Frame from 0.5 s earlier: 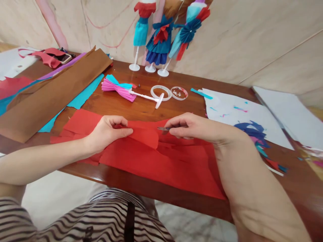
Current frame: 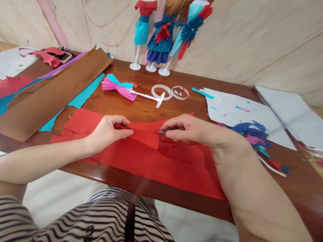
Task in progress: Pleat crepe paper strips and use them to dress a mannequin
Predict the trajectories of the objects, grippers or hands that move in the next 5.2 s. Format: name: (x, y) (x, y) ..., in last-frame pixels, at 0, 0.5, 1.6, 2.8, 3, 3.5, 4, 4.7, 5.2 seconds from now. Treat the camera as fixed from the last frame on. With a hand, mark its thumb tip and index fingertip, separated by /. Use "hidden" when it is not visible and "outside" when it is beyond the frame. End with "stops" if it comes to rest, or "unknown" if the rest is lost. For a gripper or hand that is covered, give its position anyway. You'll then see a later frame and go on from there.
left hand: (137, 133)/(131, 131) (136, 130)/(128, 129) (135, 131)/(131, 130) (136, 131)/(130, 132) (136, 132)/(131, 133) (138, 131)/(131, 134) (138, 132)/(129, 136) (138, 134)/(129, 138) (137, 134)/(133, 137)

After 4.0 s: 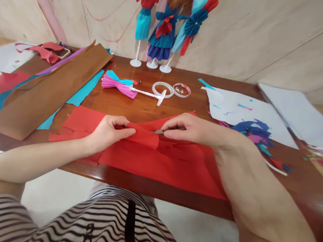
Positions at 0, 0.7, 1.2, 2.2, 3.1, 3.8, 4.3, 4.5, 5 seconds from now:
small dark-handled thread snips: (164, 132) (164, 132) (164, 131) (158, 132) (161, 129) (158, 132) (156, 132) (155, 131) (154, 129)
left hand: (138, 131)/(129, 134) (138, 132)/(129, 136) (137, 132)/(133, 136) (136, 127)/(136, 129) (136, 129)/(136, 131) (137, 129)/(140, 131) (137, 130)/(140, 130) (136, 128)/(138, 129) (136, 129)/(137, 130)
right hand: (160, 134)/(161, 140) (160, 135)/(159, 140) (159, 134)/(163, 141) (154, 133)/(152, 139) (154, 131)/(156, 137) (152, 133)/(160, 140) (150, 134)/(151, 140) (148, 133)/(152, 140) (148, 131)/(151, 138)

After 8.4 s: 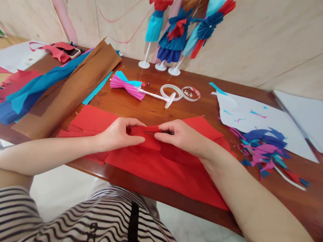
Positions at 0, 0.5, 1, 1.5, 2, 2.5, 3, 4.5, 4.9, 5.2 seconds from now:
small dark-handled thread snips: (158, 133) (158, 133) (162, 133) (169, 131) (166, 137) (166, 139) (166, 137) (156, 137) (155, 138) (152, 138)
left hand: (146, 138)/(148, 131) (142, 139)/(148, 128) (142, 141)/(150, 128) (143, 140)/(150, 124) (142, 141)/(151, 126) stops
right hand: (150, 135)/(151, 141) (154, 136)/(154, 141) (155, 135)/(171, 143) (164, 132)/(170, 139) (160, 139)/(163, 145) (161, 141)/(165, 148) (161, 140)/(162, 146) (148, 138)/(148, 145) stops

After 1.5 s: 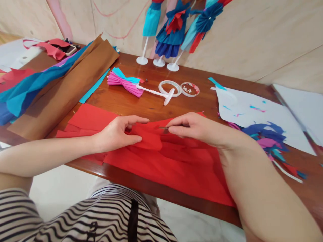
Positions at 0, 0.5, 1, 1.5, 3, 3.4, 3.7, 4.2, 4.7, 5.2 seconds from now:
small dark-handled thread snips: (168, 128) (165, 134) (165, 136) (166, 134) (155, 134) (154, 135) (152, 136) stops
right hand: (163, 129)/(170, 136) (159, 136)/(162, 142) (161, 139)/(164, 145) (160, 137)/(162, 143) (147, 136)/(148, 143) (147, 137)/(148, 142) (145, 137)/(146, 142) (142, 137)/(147, 144) (142, 136)/(148, 144) (143, 136)/(145, 143)

